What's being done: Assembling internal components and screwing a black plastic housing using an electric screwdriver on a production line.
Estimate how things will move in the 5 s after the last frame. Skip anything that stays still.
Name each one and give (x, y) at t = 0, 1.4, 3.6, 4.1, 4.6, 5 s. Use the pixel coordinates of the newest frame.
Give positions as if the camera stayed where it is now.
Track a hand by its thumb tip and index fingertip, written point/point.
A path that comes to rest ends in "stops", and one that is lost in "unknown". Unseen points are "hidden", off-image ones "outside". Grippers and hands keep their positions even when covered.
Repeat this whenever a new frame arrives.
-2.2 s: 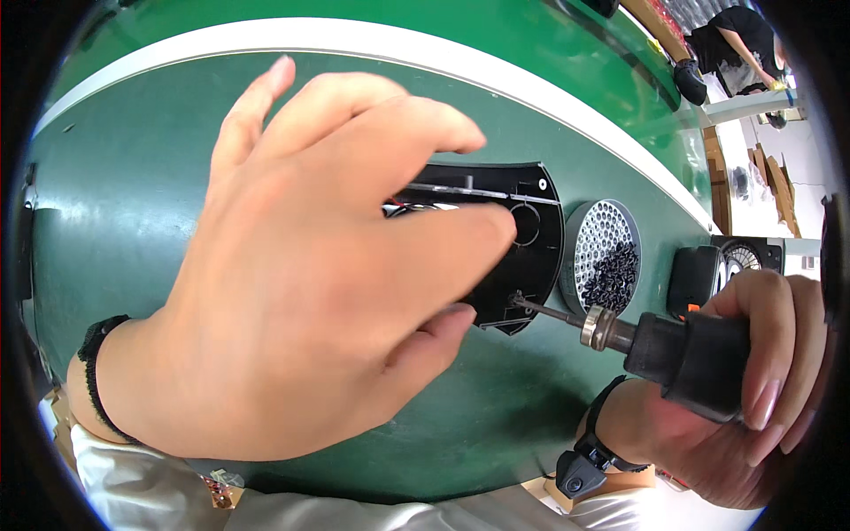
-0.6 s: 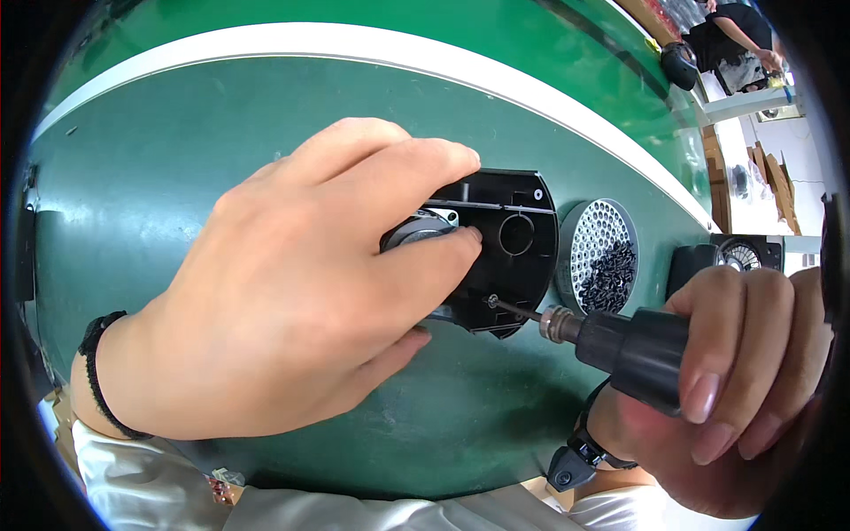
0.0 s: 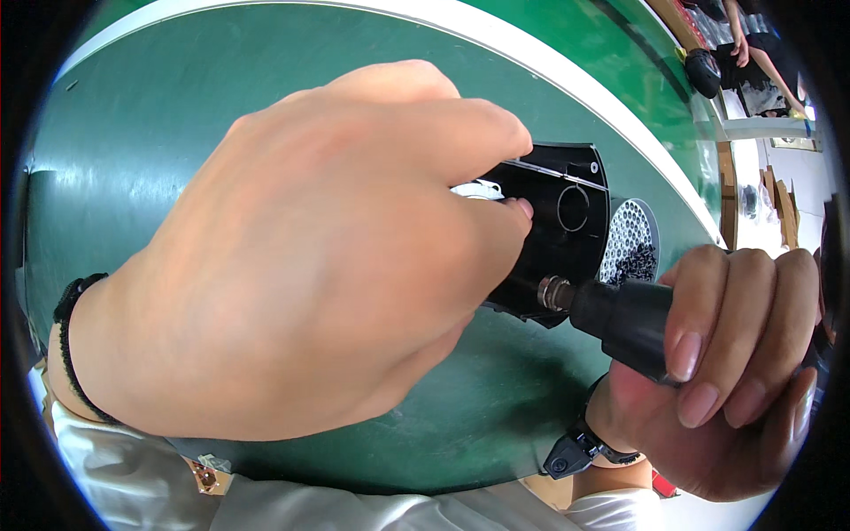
black electric screwdriver: (651, 332) (638, 357) (630, 394) (630, 392) (633, 389) (641, 415)
black plastic speaker housing: (511, 228) (524, 234) hidden hidden (550, 263) (527, 288)
left hand: (432, 306)/(533, 218) (442, 310)/(552, 223) unknown
right hand: (799, 381)/(761, 397) (766, 461)/(811, 361) unknown

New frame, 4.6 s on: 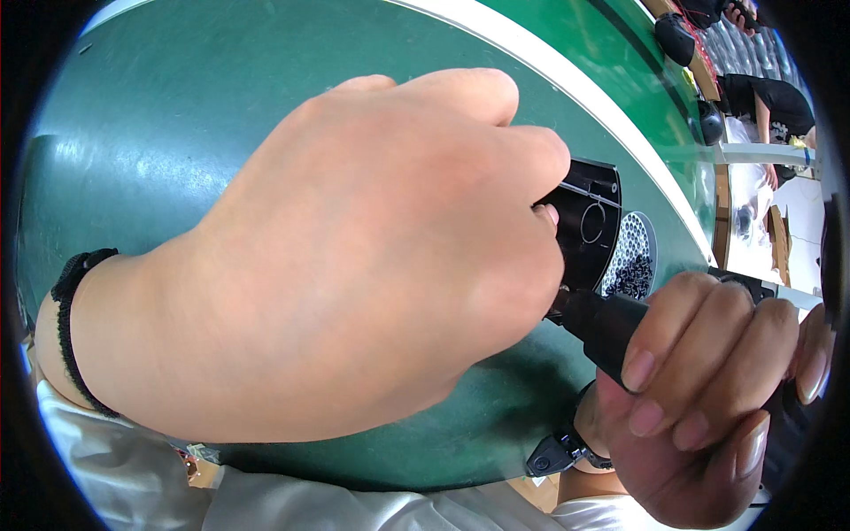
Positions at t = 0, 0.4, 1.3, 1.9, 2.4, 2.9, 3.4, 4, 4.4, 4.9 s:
black electric screwdriver: (637, 345) (648, 363) (687, 349) (786, 409) (775, 302) (773, 284) (764, 308) (653, 436) (627, 434) (613, 437)
black plastic speaker housing: (558, 236) (536, 246) (497, 228) (473, 242) (368, 242) (368, 248) (399, 263) (422, 269) (443, 271) (462, 271)
left hand: (464, 307)/(573, 227) (442, 289)/(554, 238) (410, 253)/(501, 203) (377, 224)/(476, 205) (360, 336)/(420, 211) (339, 329)/(427, 219) (352, 343)/(440, 254) (339, 358)/(466, 283) (357, 356)/(497, 280) (372, 355)/(500, 286)
right hand: (752, 444)/(795, 359) (735, 475)/(781, 383) (733, 415)/(808, 294) unknown

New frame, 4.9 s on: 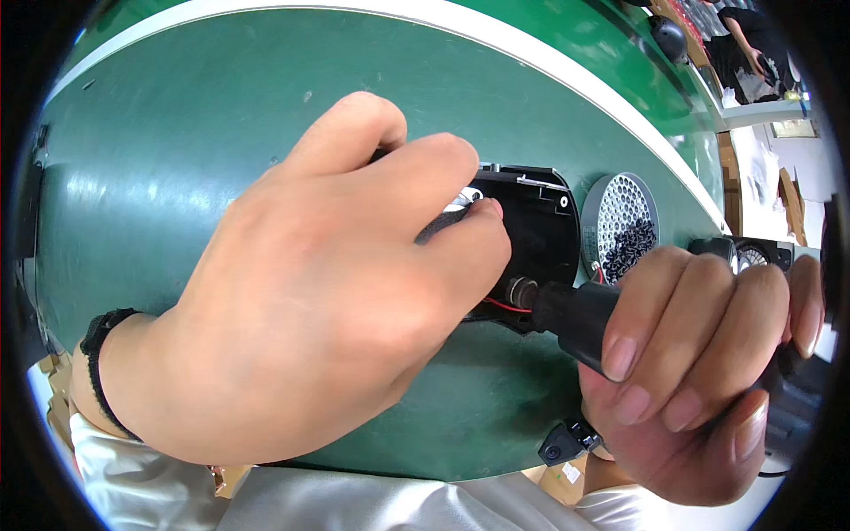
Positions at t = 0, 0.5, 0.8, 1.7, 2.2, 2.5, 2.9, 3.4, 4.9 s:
black electric screwdriver: (637, 342) (681, 376) (781, 394) hidden hidden hidden (807, 257) (757, 208) (722, 333)
black plastic speaker housing: (478, 242) (480, 232) (468, 243) outside outside outside outside outside hidden
black plastic speaker housing: hidden hidden outside outside outside outside outside (443, 116) (551, 235)
left hand: (399, 317)/(507, 225) (396, 306)/(495, 212) (419, 316)/(486, 224) outside outside outside outside (316, 149)/(297, 120) (471, 277)/(547, 209)
right hand: (761, 434)/(787, 318) (700, 447)/(787, 330) (763, 436)/(796, 307) unknown

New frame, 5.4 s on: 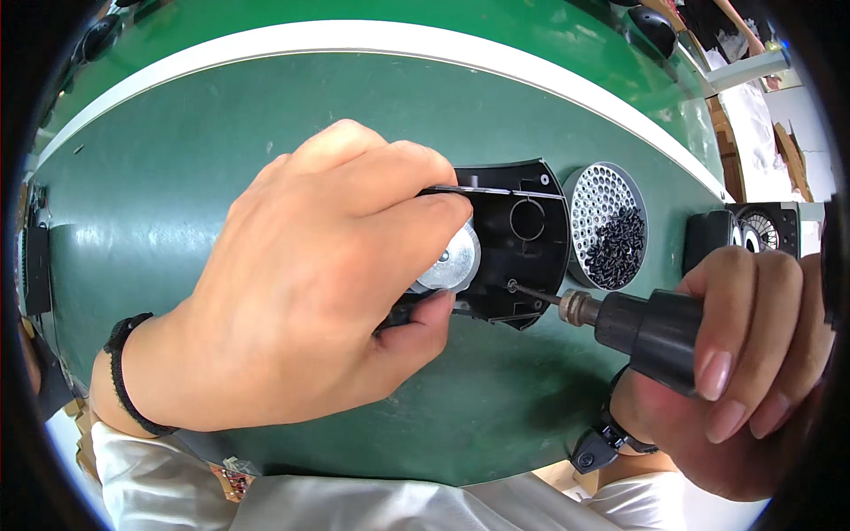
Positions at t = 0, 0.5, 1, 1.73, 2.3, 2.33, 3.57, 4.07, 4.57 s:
black electric screwdriver: (671, 339) (625, 326) (629, 321) (654, 352) (689, 387) (696, 395) (762, 210) (752, 235) hidden
black plastic speaker housing: (458, 248) (465, 247) (479, 244) (481, 244) (479, 246) (478, 247) (356, 269) (383, 292) (438, 286)
left hand: (390, 295)/(455, 217) (389, 295)/(451, 216) (398, 296)/(460, 219) (396, 298)/(452, 222) (397, 305)/(452, 231) (397, 306)/(451, 232) (357, 336)/(393, 224) (350, 345)/(392, 255) (353, 345)/(409, 266)
right hand: (775, 412)/(764, 425) (776, 390)/(744, 363) (764, 375)/(780, 262) (676, 431)/(770, 288) (639, 437)/(749, 295) (638, 434)/(745, 291) (743, 177)/(728, 132) (796, 232)/(794, 187) unknown

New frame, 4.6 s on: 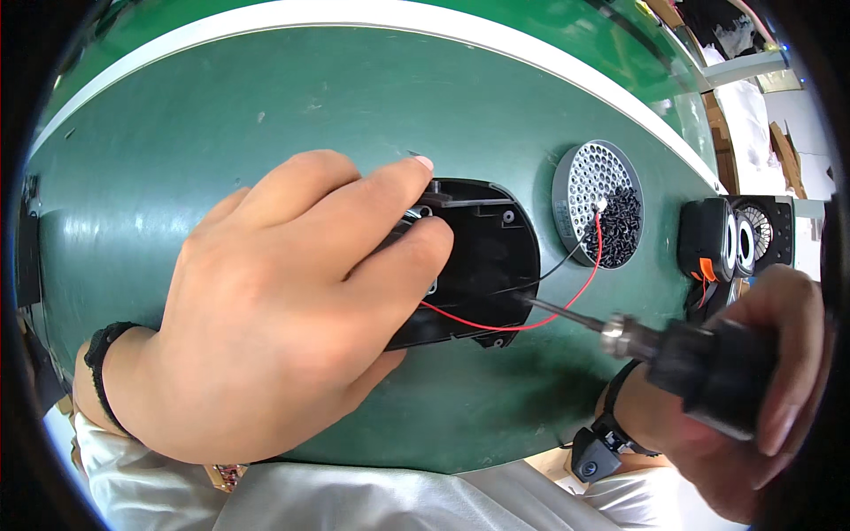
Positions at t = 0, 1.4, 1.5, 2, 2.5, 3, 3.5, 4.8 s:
black electric screwdriver: hidden (642, 404) (680, 415) hidden hidden hidden (804, 225) (752, 168)
black plastic speaker housing: (438, 265) (490, 234) (475, 233) (384, 104) outside outside outside hidden
black plastic speaker housing: hidden hidden hidden outside outside outside outside (408, 210)
left hand: (352, 325)/(418, 235) (377, 321)/(446, 229) (362, 320)/(413, 230) (367, 152)/(367, 92) outside outside outside (395, 263)/(442, 164)

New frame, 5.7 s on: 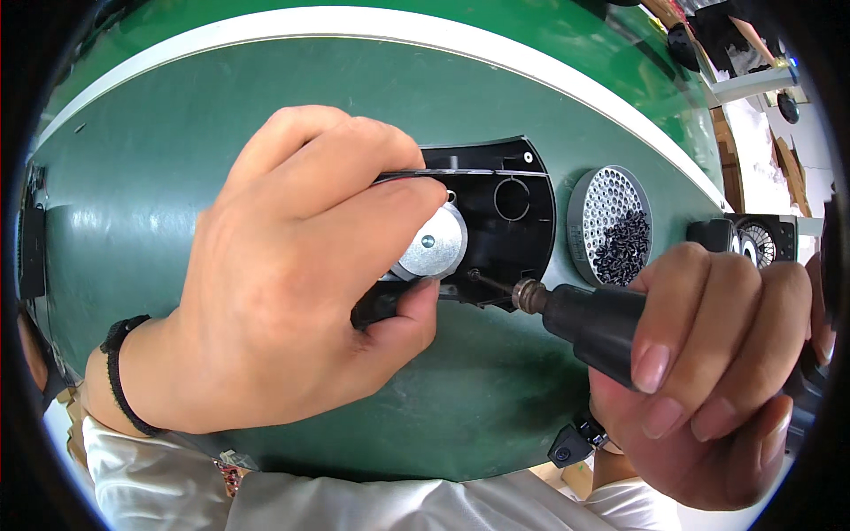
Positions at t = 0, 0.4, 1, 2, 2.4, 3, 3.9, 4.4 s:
black electric screwdriver: (637, 339) (618, 329) (605, 325) (632, 344) (749, 325) (780, 213) (770, 187) (685, 367)
black plastic speaker housing: (445, 228) (448, 228) (457, 228) (477, 223) (445, 221) (384, 216) (398, 246) (441, 252)
left hand: (379, 281)/(429, 199) (372, 282)/(421, 201) (388, 275)/(448, 199) (399, 280)/(463, 204) (377, 274)/(437, 195) (402, 321)/(398, 162) (344, 300)/(402, 198) (337, 304)/(409, 206)
right hand: (773, 436)/(786, 360) (776, 409)/(780, 331) (780, 392)/(758, 327) (680, 437)/(762, 324) unknown

